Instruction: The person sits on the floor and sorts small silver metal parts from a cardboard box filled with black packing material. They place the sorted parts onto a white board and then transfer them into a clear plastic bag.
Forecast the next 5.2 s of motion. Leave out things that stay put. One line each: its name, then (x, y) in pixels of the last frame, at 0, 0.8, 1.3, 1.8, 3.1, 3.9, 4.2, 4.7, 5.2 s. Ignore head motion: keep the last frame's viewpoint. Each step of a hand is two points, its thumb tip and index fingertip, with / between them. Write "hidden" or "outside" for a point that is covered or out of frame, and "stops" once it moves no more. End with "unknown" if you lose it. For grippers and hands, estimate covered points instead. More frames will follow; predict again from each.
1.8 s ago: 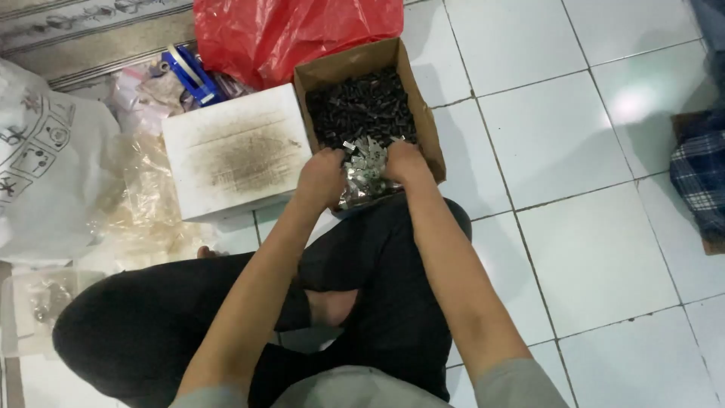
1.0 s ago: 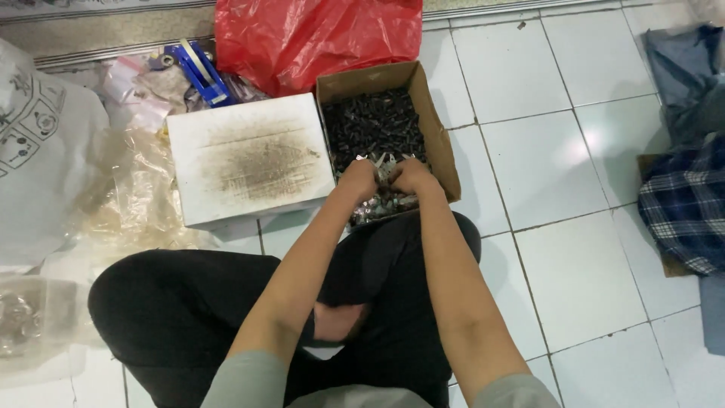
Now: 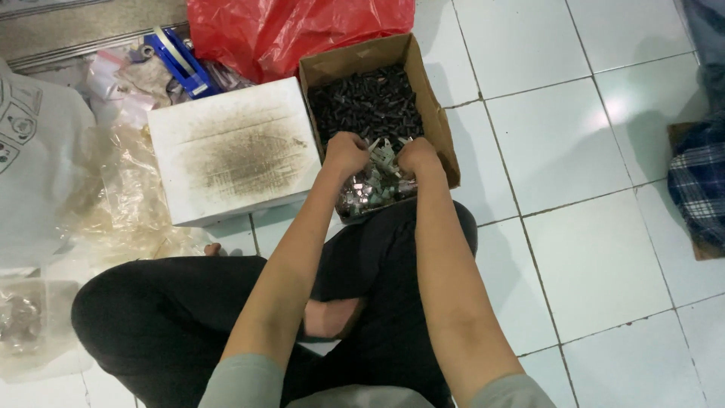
first bunch of curved silver metal plates: (381, 152) (386, 154) (384, 156) (354, 139) (249, 158) stops
second bunch of curved silver metal plates: hidden hidden hidden hidden hidden (390, 150) (388, 148) (351, 119) (231, 152)
left hand: (364, 153)/(367, 149) (365, 156)/(371, 145) (365, 161)/(373, 157) (354, 128)/(347, 123) (360, 152)/(363, 152) (361, 158)/(365, 160) (371, 159)/(373, 156) (350, 131)/(349, 126) (222, 160)/(224, 153)
right hand: (405, 161)/(409, 163) (402, 168)/(401, 170) (393, 154)/(394, 149) (361, 134)/(366, 130) (384, 163)/(376, 148) (395, 162)/(403, 156) (389, 160)/(398, 154) (352, 131)/(354, 130) (238, 163)/(246, 159)

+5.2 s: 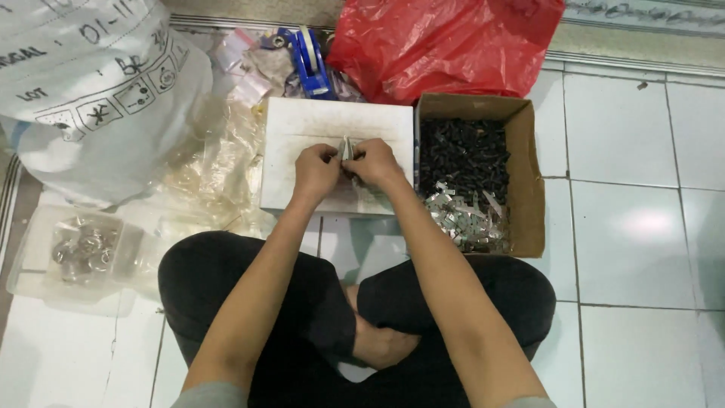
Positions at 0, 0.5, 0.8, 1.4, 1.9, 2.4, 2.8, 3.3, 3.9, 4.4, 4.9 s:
third bunch of curved silver metal plates: hidden hidden hidden hidden (464, 184) (470, 185) (459, 175) (462, 181) (448, 160) (472, 177) (460, 170)
left hand: (335, 156)/(336, 149) (329, 146)/(321, 146) (447, 198)/(449, 192) (464, 200)/(465, 197) (466, 190)/(461, 183) (473, 185)/(474, 184) (469, 175)/(467, 172) (478, 180)/(464, 179) (451, 161)/(450, 155) (486, 186)/(482, 181) (468, 171)/(468, 170)
right hand: (343, 162)/(349, 160) (391, 156)/(393, 142) (502, 194)/(506, 189) (491, 200)/(492, 194) (485, 203)/(484, 200) (485, 185)/(486, 183) (475, 212)/(485, 209) (480, 190)/(481, 186) (448, 203)/(447, 197) (507, 198)/(523, 191) (471, 227)/(481, 222)

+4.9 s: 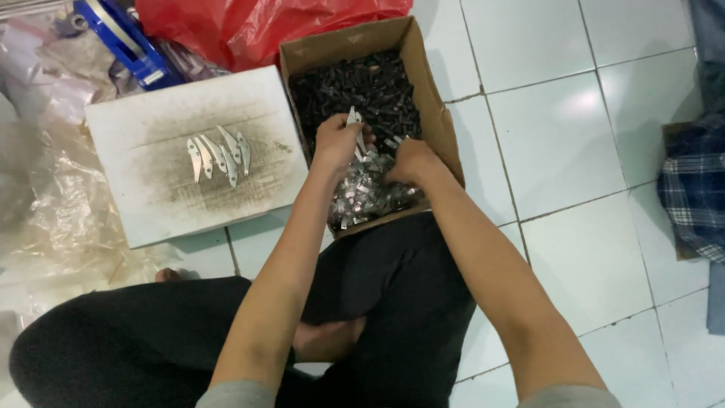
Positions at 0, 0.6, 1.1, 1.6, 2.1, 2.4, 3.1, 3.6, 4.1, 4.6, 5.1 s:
third bunch of curved silver metal plates: (356, 126) (353, 136) (333, 137) (228, 151) stops
left hand: (364, 125)/(365, 122) (366, 128)/(363, 124) (331, 130)/(332, 119) (211, 152)/(210, 135) (161, 146)/(163, 133) (329, 179)/(339, 163) (346, 174)/(351, 181) (357, 156)/(361, 149) (348, 176)/(347, 183) (355, 160)/(357, 156) (392, 165)/(395, 156)
right hand: (388, 182)/(399, 172) (384, 154)/(387, 152) (339, 127)/(343, 125) (236, 137)/(243, 138) (317, 113)/(317, 98) (376, 183)/(375, 170) (390, 170)/(387, 164) (405, 184)/(398, 171) (388, 164)/(385, 153) (392, 170)/(397, 166) (390, 157)/(392, 154)

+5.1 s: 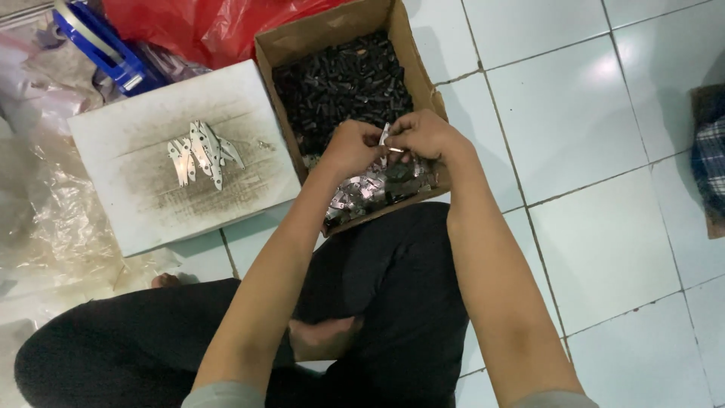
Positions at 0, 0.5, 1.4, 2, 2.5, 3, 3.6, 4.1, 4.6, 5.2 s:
fourth bunch of curved silver metal plates: (386, 139) (353, 129) (353, 120) (364, 140) (377, 152) (389, 164) (384, 147) (366, 135) (243, 140) (208, 139)
left hand: (386, 154)/(389, 143) (358, 144)/(356, 133) (355, 127)/(358, 120) (366, 151)/(367, 143) (386, 183)/(387, 176) (379, 174)/(376, 173) (375, 147)/(383, 150) (371, 143)/(374, 137) (238, 145)/(247, 131) (176, 151)/(175, 136)
right hand: (383, 144)/(386, 142) (401, 155)/(413, 143) (382, 173)/(382, 160) (394, 152)/(392, 144) (408, 150)/(406, 140) (407, 146)/(402, 139) (393, 146)/(389, 138) (386, 148)/(392, 138) (260, 134)/(259, 127) (316, 83)/(313, 71)

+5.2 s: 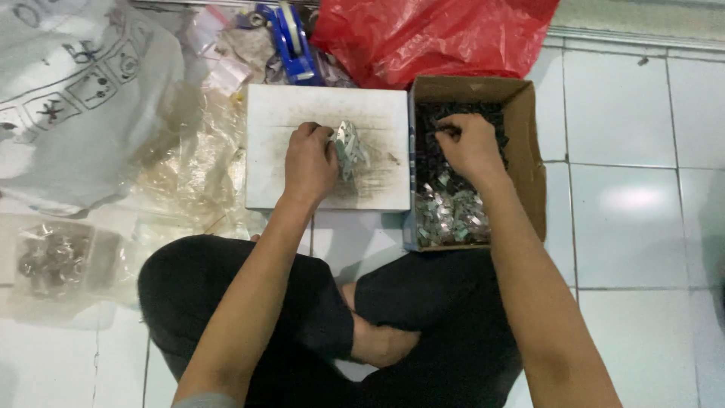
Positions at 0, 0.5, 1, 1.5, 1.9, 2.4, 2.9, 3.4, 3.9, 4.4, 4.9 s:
fifth bunch of curved silver metal plates: hidden hidden (472, 205) (454, 171) (446, 154) (439, 158) hidden hidden hidden hidden hidden
left hand: (328, 144)/(329, 133) (442, 205)/(446, 199) (447, 200)/(445, 195) (454, 159)/(460, 159) (451, 149)/(457, 144) (448, 156)/(448, 150) (422, 196)/(422, 201) (450, 211)/(458, 201) (448, 210)/(451, 212) (449, 200)/(445, 205) (445, 199)/(444, 205)
right hand: (441, 132)/(439, 122) (462, 227)/(463, 204) (478, 205)/(476, 203) (475, 200)/(473, 188) (474, 214)/(474, 206) (432, 230)/(440, 180) (470, 206)/(470, 199) (482, 216)/(471, 204) (495, 214)/(486, 189) (483, 222)/(468, 219) (480, 210)/(488, 185)

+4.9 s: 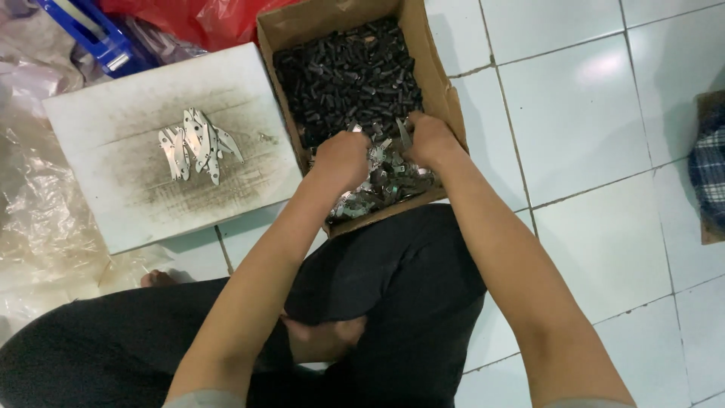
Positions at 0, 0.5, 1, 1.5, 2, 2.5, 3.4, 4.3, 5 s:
left hand: (358, 159)/(359, 167) (394, 148)/(390, 144) (385, 131)/(384, 131) (381, 172)/(386, 155) (364, 152)/(373, 143) (365, 160)/(369, 151) (380, 147)/(377, 140) (382, 158)/(379, 155) (384, 121)/(384, 120)
right hand: (407, 156)/(410, 123) (395, 135)/(390, 134) (429, 144)/(427, 143) (405, 176)/(411, 146) (416, 157)/(417, 126) (414, 135)/(411, 118) (404, 149)/(410, 145) (415, 146)/(413, 130) (396, 132)/(392, 123)

